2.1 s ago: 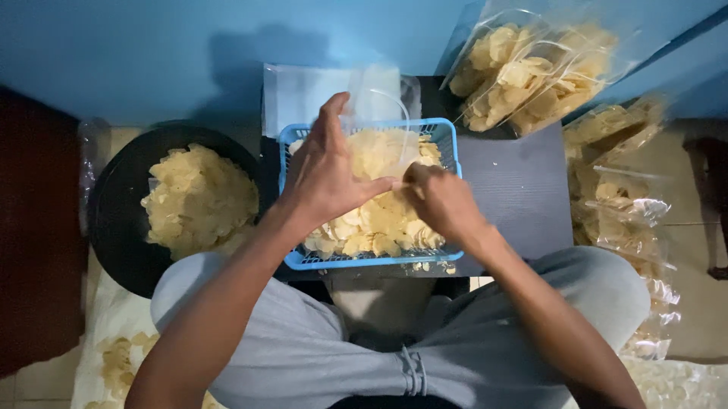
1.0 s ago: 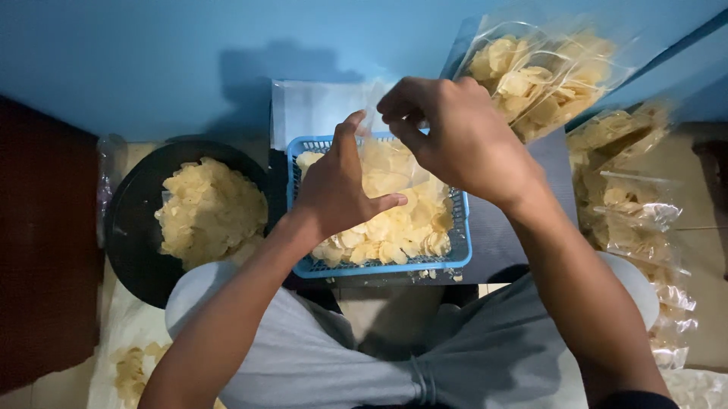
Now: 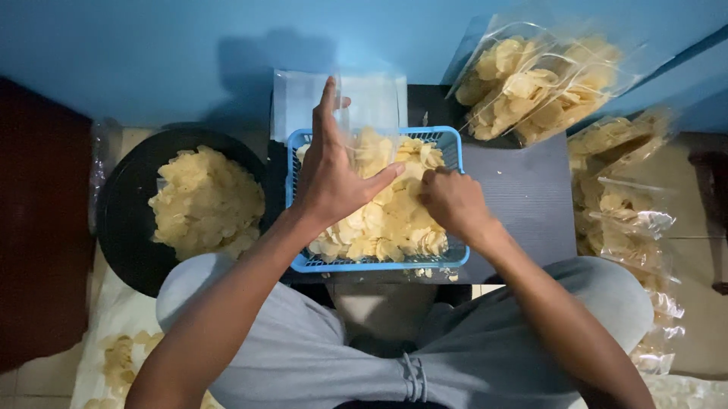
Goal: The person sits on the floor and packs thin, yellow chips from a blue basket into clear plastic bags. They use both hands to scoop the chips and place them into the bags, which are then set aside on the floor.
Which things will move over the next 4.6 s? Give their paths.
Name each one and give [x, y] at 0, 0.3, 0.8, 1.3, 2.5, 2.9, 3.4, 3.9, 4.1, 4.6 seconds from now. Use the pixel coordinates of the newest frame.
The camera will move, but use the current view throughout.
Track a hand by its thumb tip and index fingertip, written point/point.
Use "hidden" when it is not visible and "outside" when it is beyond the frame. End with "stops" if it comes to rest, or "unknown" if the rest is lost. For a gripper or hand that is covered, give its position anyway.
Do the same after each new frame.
clear plastic zip bag: [369, 139] [375, 137] [391, 146] [389, 144] [387, 143] [387, 146] [361, 134] [374, 136] [375, 138] [382, 138]
handful of yellow chips: hidden [447, 162] [420, 91] [407, 98] [406, 102] hidden hidden hidden hidden hidden
left hand: [402, 168]/[332, 79] [404, 181]/[337, 87] [411, 190]/[354, 94] [409, 190]/[354, 95] [407, 188]/[360, 92] [406, 190]/[357, 90] [386, 165]/[319, 80] [396, 161]/[335, 81] [398, 163]/[339, 83] [400, 165]/[348, 84]
right hand: [421, 191]/[431, 189] [454, 166]/[462, 165] [420, 93]/[449, 104] [406, 100]/[445, 116] [427, 116]/[437, 119] [397, 129]/[423, 136] [451, 154]/[464, 160] [415, 209]/[432, 194] [442, 191]/[446, 199] [446, 192]/[436, 176]

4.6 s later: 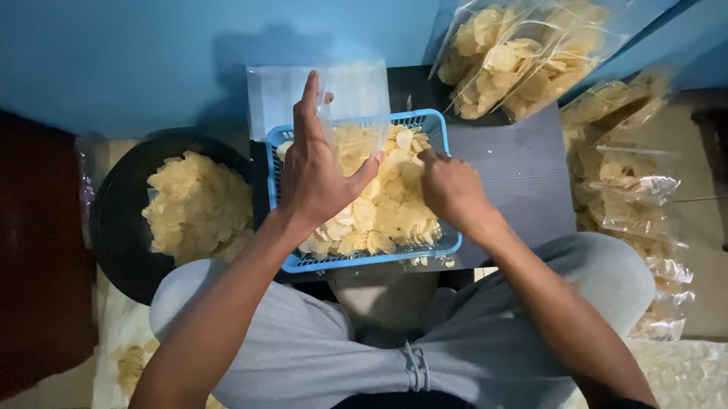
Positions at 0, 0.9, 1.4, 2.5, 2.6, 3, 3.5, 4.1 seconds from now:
handful of yellow chips: hidden hidden hidden [384, 88] [385, 92] [378, 108] [358, 101] hidden
left hand: [378, 157]/[311, 77] [377, 160]/[312, 78] [378, 160]/[314, 78] [392, 183]/[319, 83] [392, 183]/[320, 83] [393, 182]/[322, 85] [392, 182]/[320, 84] [399, 178]/[307, 80]
right hand: [434, 178]/[424, 162] [405, 178]/[416, 169] [427, 161]/[438, 161] [379, 91]/[407, 86] [379, 87]/[407, 93] [383, 106]/[402, 104] [378, 84]/[391, 88] [348, 130]/[357, 139]

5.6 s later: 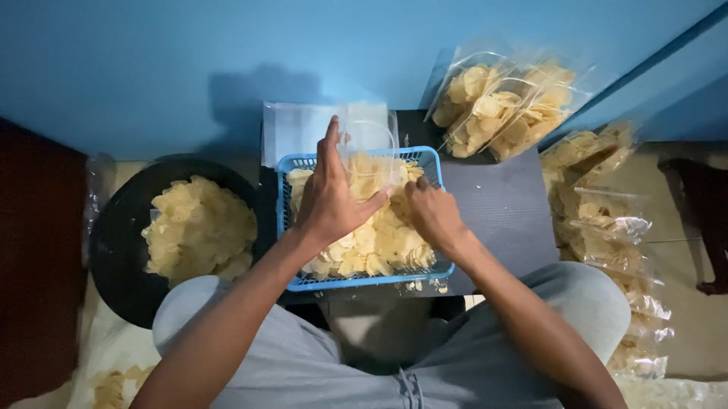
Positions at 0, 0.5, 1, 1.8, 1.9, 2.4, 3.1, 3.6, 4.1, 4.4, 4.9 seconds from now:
clear plastic zip bag: [369, 157] [380, 166] [378, 167] [378, 165] [378, 166] [355, 159] [372, 165] [382, 171] [385, 173] [383, 173] [365, 162]
handful of yellow chips: hidden [424, 117] [397, 126] [382, 134] hidden hidden hidden hidden hidden hidden hidden
handful of yellow chips: hidden hidden hidden hidden hidden hidden hidden [432, 129] [395, 146] hidden hidden
left hand: [389, 193]/[336, 117] [390, 199]/[350, 121] [394, 198]/[354, 121] [394, 198]/[356, 121] [393, 198]/[355, 120] [374, 186]/[319, 118] [385, 197]/[336, 116] [393, 204]/[351, 121] [396, 205]/[358, 120] [395, 204]/[359, 120] [378, 190]/[326, 114]
right hand: [409, 204]/[414, 193] [418, 113]/[434, 112] [399, 134]/[417, 146] [399, 137]/[400, 137] [403, 135]/[400, 135] [429, 207]/[432, 208] [420, 210]/[423, 207] [440, 121]/[443, 114] [408, 132]/[418, 131] [394, 150]/[401, 159] [442, 148]/[442, 152]

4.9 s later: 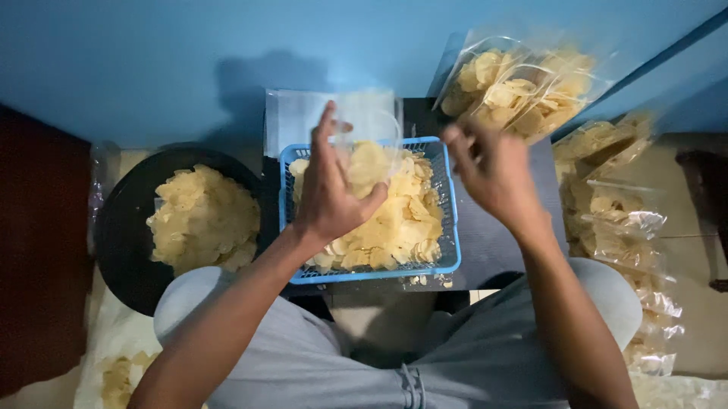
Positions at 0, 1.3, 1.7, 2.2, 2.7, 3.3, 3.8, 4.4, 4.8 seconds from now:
clear plastic zip bag: [367, 153] [373, 158] [377, 160] [377, 163] [364, 160] [361, 148] [378, 162] [383, 165] [383, 158]
left hand: [381, 182]/[325, 102] [382, 188]/[335, 110] [385, 193]/[341, 117] [388, 193]/[347, 123] [401, 184]/[321, 115] [375, 177]/[325, 106] [391, 197]/[347, 120] [401, 195]/[362, 126] [401, 188]/[356, 114]
right hand: [449, 138]/[449, 142] [421, 204]/[424, 208] [449, 120]/[462, 127] [396, 143]/[389, 128] [398, 184]/[383, 167] [417, 178]/[420, 162] [429, 153]/[432, 141] [392, 147]/[401, 125] [408, 192]/[417, 178]

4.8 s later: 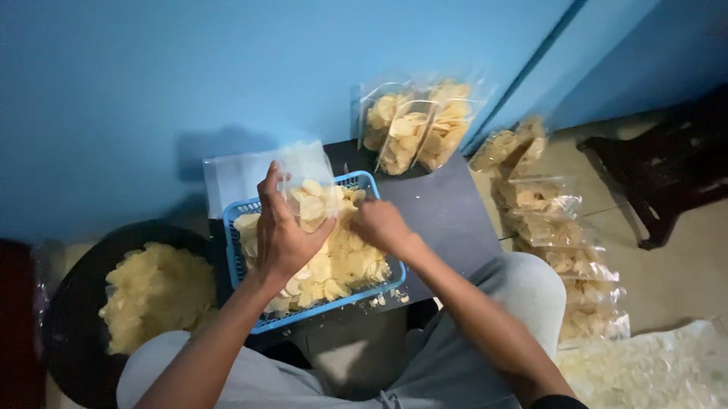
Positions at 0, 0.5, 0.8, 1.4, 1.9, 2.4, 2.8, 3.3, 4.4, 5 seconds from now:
clear plastic zip bag: [308, 197] [309, 198] [308, 199] [309, 202] [304, 205] [312, 192] [310, 192] [294, 195] [308, 196] [312, 195]
handful of yellow chips: hidden hidden hidden [355, 170] [305, 181] [304, 173] hidden hidden hidden hidden
handful of yellow chips: hidden hidden hidden hidden hidden hidden hidden hidden [322, 158] [309, 170]
left hand: [332, 219]/[275, 165] [333, 216]/[277, 165] [333, 216]/[274, 162] [339, 214]/[275, 162] [331, 222]/[280, 163] [338, 219]/[286, 168] [331, 217]/[277, 163] [314, 217]/[252, 160] [327, 219]/[271, 162] [329, 222]/[282, 170]
right hand: [349, 223]/[355, 209] [352, 219]/[353, 211] [356, 208]/[355, 206] [367, 174]/[369, 168] [322, 175]/[317, 172] [315, 165]/[308, 155] [325, 150]/[327, 151] [364, 204]/[368, 205] [331, 159]/[331, 148] [316, 173]/[312, 153]

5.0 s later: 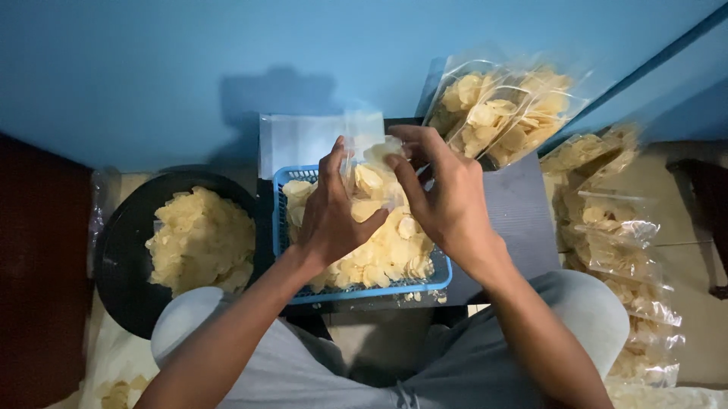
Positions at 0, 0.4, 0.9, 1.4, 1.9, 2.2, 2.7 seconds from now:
clear plastic zip bag: [373, 177] [365, 178] [355, 175] [352, 180] [364, 175] [369, 177] [374, 177]
handful of yellow chips: hidden hidden hidden hidden hidden [433, 146] [395, 154]
left hand: [385, 209]/[347, 144] [382, 203]/[326, 135] [370, 197]/[312, 129] [371, 207]/[317, 142] [372, 211]/[333, 150] [371, 211]/[337, 152] [379, 213]/[347, 154]
right hand: [391, 159]/[390, 134] [425, 151]/[424, 143] [416, 201]/[418, 198] [405, 197]/[402, 186] [410, 181]/[413, 176] [437, 147]/[439, 148] [397, 145]/[407, 152]

